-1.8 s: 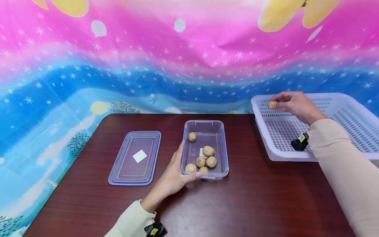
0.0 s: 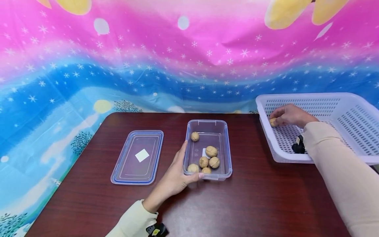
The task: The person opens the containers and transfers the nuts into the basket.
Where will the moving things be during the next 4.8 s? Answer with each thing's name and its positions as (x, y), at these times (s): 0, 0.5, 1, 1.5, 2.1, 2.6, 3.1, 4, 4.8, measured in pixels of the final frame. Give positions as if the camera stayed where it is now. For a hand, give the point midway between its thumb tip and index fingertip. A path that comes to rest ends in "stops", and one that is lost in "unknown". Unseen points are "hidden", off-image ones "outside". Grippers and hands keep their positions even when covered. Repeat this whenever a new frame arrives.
right hand: (274, 121) (275, 121) (280, 109) (278, 103) (264, 115) (244, 126) (227, 136) (203, 156) (196, 167)

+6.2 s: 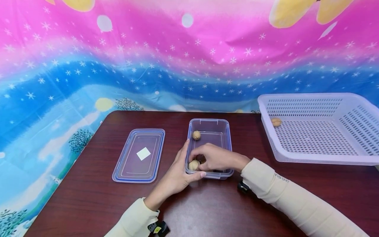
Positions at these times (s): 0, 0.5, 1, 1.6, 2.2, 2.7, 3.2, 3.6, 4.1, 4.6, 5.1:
pale walnut: (194, 165) (195, 161) (198, 156) (204, 148) (219, 135) (244, 118) (273, 101) (283, 100) (286, 104) (288, 109) (288, 117)
right hand: (196, 167) (197, 162) (199, 157) (206, 150) (219, 134) (242, 117) (274, 100) (282, 98) (284, 102) (287, 108) (289, 117)

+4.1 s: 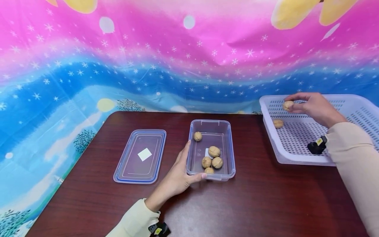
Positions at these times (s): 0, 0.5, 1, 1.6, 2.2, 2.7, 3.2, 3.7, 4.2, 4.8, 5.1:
pale walnut: (288, 105) (290, 110) (290, 118) (289, 122) stops
right hand: (286, 103) (289, 110) (291, 118) (292, 122) (291, 121) (294, 115) (292, 102) (278, 95) (263, 99) (240, 114) (229, 122)

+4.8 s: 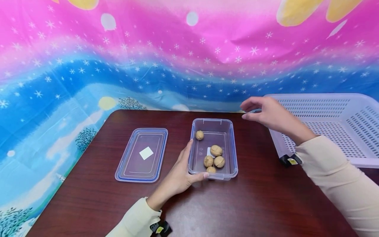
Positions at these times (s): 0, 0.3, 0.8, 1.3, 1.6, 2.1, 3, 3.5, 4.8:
walnut: (200, 135) (200, 135) (200, 135) (200, 135) (200, 135) (200, 135) (203, 138) (203, 137) (220, 126)
right hand: (243, 112) (232, 121) (217, 131) (208, 134) (206, 136) (204, 136) (203, 139) (204, 138) (220, 126)

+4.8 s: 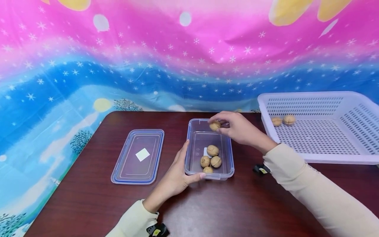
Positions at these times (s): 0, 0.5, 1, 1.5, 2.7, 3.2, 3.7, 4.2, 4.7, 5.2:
walnut: (215, 126) (243, 114) (280, 100) (289, 98) (288, 119) (289, 127) stops
right hand: (215, 126) (242, 115) (278, 100) (287, 97) (290, 118) (289, 127) (288, 129) (290, 126) (293, 120) (286, 115)

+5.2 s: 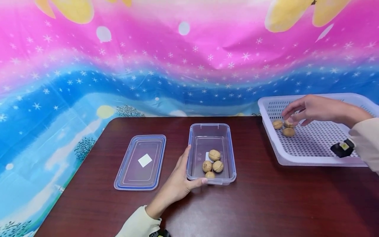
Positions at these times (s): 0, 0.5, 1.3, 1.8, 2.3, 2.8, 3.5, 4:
right hand: (287, 118) (278, 124) (250, 139) (236, 144) (221, 152) (210, 160) (205, 164) (202, 167)

